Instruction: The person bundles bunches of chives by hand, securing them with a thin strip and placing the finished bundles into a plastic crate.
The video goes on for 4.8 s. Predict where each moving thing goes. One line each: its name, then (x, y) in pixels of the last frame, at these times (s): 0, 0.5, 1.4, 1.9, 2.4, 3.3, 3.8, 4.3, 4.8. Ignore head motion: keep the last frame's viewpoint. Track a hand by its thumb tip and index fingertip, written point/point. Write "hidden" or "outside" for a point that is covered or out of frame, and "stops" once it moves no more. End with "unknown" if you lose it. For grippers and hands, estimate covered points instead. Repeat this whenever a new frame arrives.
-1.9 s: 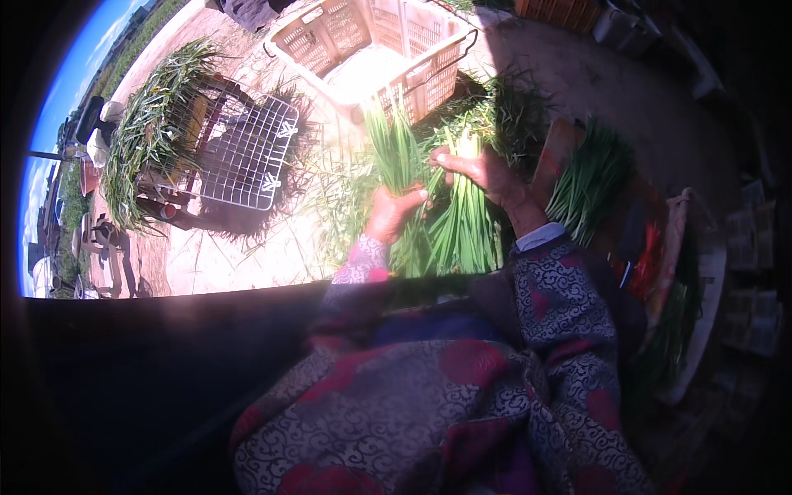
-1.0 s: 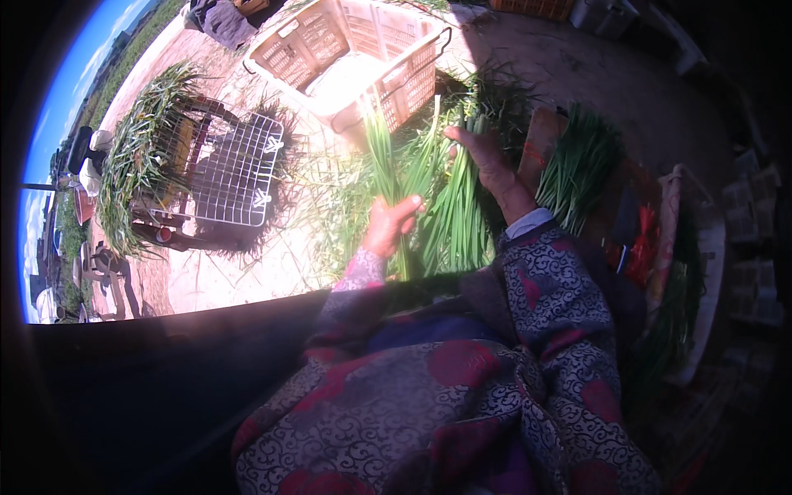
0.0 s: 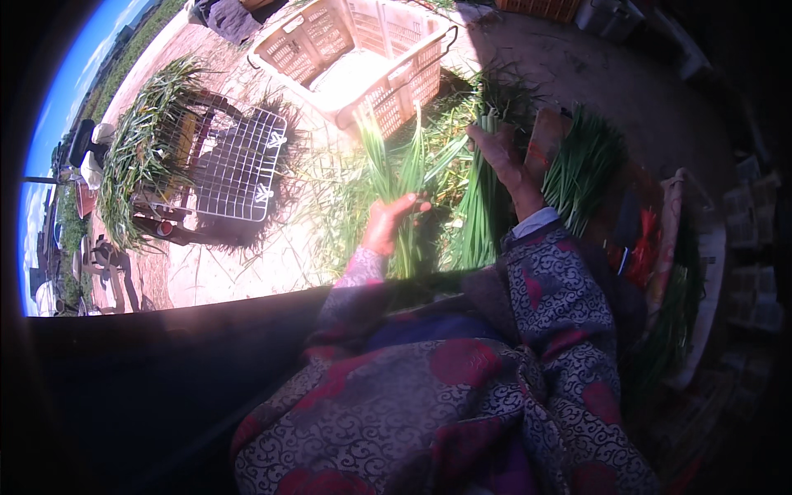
large bunch of green chives: (483, 192) (485, 193) (479, 207) (484, 196) (463, 208) (468, 206) (490, 200) (468, 208) (477, 205)
small handful of loose chives: (394, 183) (382, 184) (383, 179) (376, 195) (403, 198) (402, 173) (383, 189) (406, 192) (402, 193)
left hand: (410, 195)/(418, 194) (397, 196)/(400, 194) (406, 202)/(406, 200) (391, 209)/(399, 210) (405, 214)/(417, 215) (423, 188)/(422, 185) (396, 195)/(407, 196) (406, 203)/(417, 209) (406, 198)/(417, 203)
right hand: (473, 129)/(476, 129) (476, 119)/(485, 137) (447, 154)/(454, 156) (465, 141)/(469, 134) (435, 161)/(430, 155) (435, 167)/(438, 167) (463, 153)/(468, 148) (434, 167)/(436, 166) (447, 159)/(449, 159)

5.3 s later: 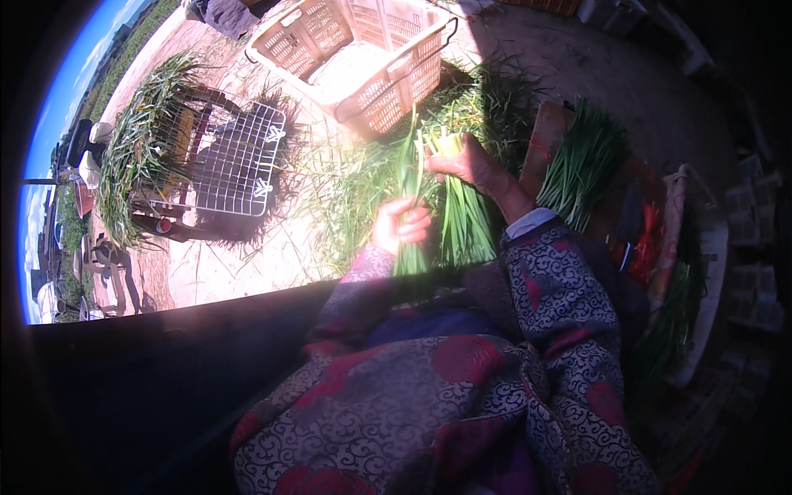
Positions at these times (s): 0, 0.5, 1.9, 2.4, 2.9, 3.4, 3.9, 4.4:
large bunch of green chives: (463, 204) (482, 197) (471, 193) (480, 198) (470, 195) (502, 181) (474, 203) (473, 205)
small handful of loose chives: (407, 188) (394, 186) (425, 178) (378, 176) (398, 189) (341, 191) (399, 176) (384, 174)
left hand: (408, 196)/(417, 204) (402, 193)/(416, 199) (437, 217)/(442, 207) (402, 185)/(397, 175) (420, 191)/(416, 184) (357, 186)/(358, 186) (427, 175)/(417, 169) (408, 165)/(395, 162)
right hand: (428, 165)/(425, 156) (467, 143)/(467, 144) (448, 135)/(451, 126) (457, 156)/(451, 152) (444, 140)/(447, 132) (489, 114)/(493, 114) (439, 149)/(447, 148) (435, 167)/(439, 162)

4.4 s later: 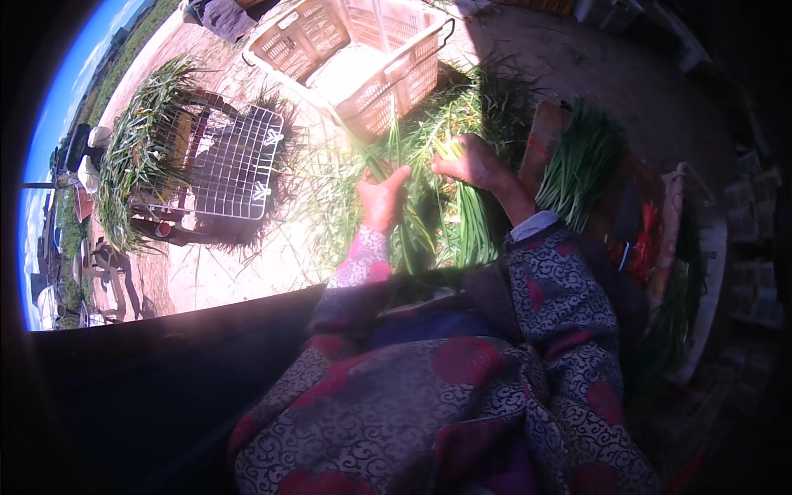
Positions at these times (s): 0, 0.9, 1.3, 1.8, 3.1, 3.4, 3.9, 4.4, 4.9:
large bunch of green chives: (473, 205) (475, 206) (463, 199) (469, 198) (472, 194) (495, 188) (483, 188) (463, 197) (471, 204)
small handful of loose chives: (384, 176) (380, 188) (397, 183) (395, 182) (395, 183) (342, 189) (398, 170) (428, 185) (407, 188)
left hand: (407, 167)/(394, 163) (394, 171)/(386, 166) (419, 181)/(411, 174) (421, 188)/(417, 182) (411, 183)/(415, 180) (369, 179)/(375, 170) (418, 188)/(423, 188) (439, 204)/(440, 202) (425, 184)/(423, 178)
right hand: (434, 168)/(438, 163) (446, 160)/(450, 147) (438, 140)/(435, 139) (440, 146)/(445, 142) (455, 136)/(456, 128) (478, 124)/(484, 128) (460, 141)/(458, 140) (439, 130)/(449, 130) (440, 155)/(444, 151)

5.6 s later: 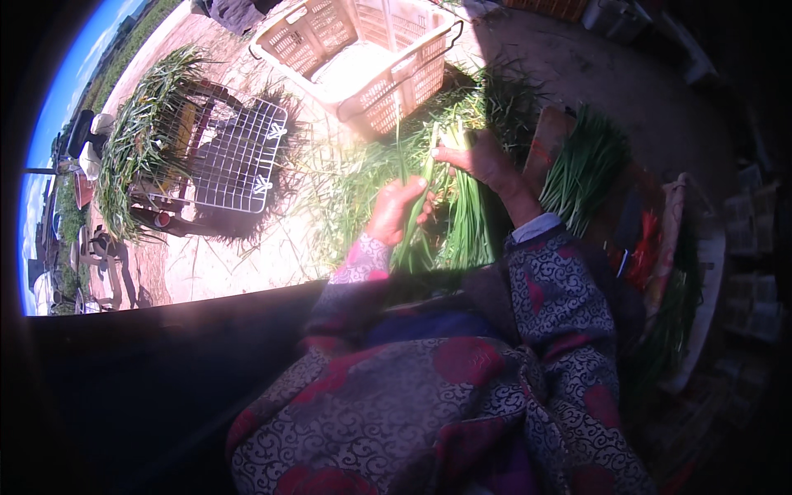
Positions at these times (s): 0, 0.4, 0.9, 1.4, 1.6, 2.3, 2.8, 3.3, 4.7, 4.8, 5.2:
large bunch of green chives: (467, 202) (475, 198) (459, 206) (473, 203) (480, 192) (470, 193) (478, 188) (496, 135) (477, 149) (477, 150) (461, 159)
small handful of loose chives: (406, 186) (391, 178) (417, 180) (396, 178) (383, 186) (409, 175) hidden hidden hidden hidden hidden
left hand: (423, 183)/(429, 185) (413, 185)/(411, 184) (415, 179)/(434, 189) (416, 185)/(416, 183) (407, 186)/(407, 186) (427, 188)/(437, 195) (436, 207)/(437, 221) (399, 214)/(392, 194) outside outside outside
right hand: (437, 152)/(442, 149) (453, 141)/(459, 147) (436, 164)/(434, 155) (446, 154)/(451, 158) (462, 142)/(466, 141) (467, 135)/(462, 131) (488, 114)/(490, 107) (559, 74)/(572, 83) (561, 87)/(560, 85) (558, 86)/(558, 85) (549, 86)/(549, 84)

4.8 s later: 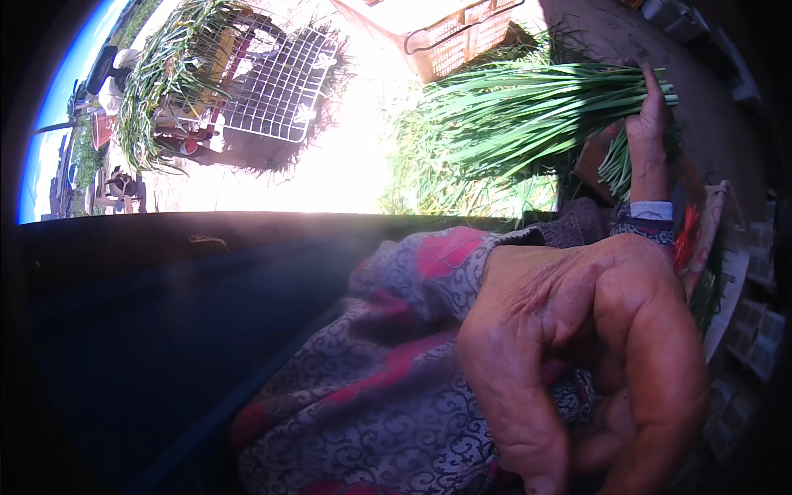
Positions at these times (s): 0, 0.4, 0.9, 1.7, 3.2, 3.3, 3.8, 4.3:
large bunch of green chives: (551, 105) (537, 110) (556, 88) (493, 97) (493, 114) (494, 115) (470, 113) (465, 108)
left hand: outside outside (558, 160)/(601, 190) (495, 130)/(506, 127) (497, 143)/(518, 135) (496, 143)/(518, 135) (481, 131)/(501, 109) (478, 130)/(498, 104)
right hand: (639, 64)/(636, 64) (633, 62)/(631, 60) (579, 63)/(588, 63) (483, 204)/(458, 176) (550, 90)/(542, 96) (549, 89)/(541, 94) (517, 159)/(511, 144) (517, 180)/(517, 172)

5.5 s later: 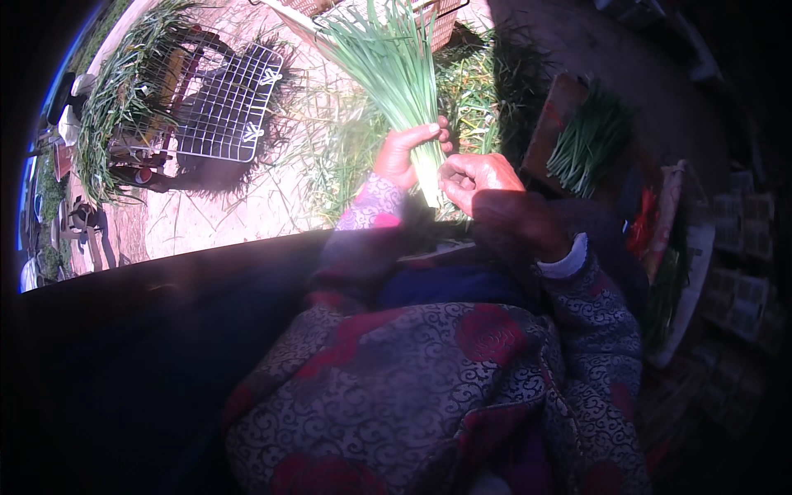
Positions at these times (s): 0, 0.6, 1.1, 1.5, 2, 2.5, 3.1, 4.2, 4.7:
large bunch of green chives: (406, 101) (408, 99) (408, 99) (400, 102) (390, 106) (396, 109) (389, 107) (383, 92) (412, 95)
left hand: (432, 129)/(440, 112) (432, 117)/(436, 109) (435, 125)/(439, 113) (430, 125)/(434, 116) (408, 128)/(421, 108) (405, 134)/(425, 101) (406, 132)/(425, 103) (418, 129)/(419, 97) (435, 135)/(441, 106)
right hand: (446, 189)/(453, 190) (437, 162)/(446, 156) (449, 146)/(448, 147) (460, 145)/(459, 146) (492, 173)/(490, 166) (450, 201)/(467, 197) (444, 180)/(448, 180) (502, 155)/(503, 166) (473, 184)/(478, 182)

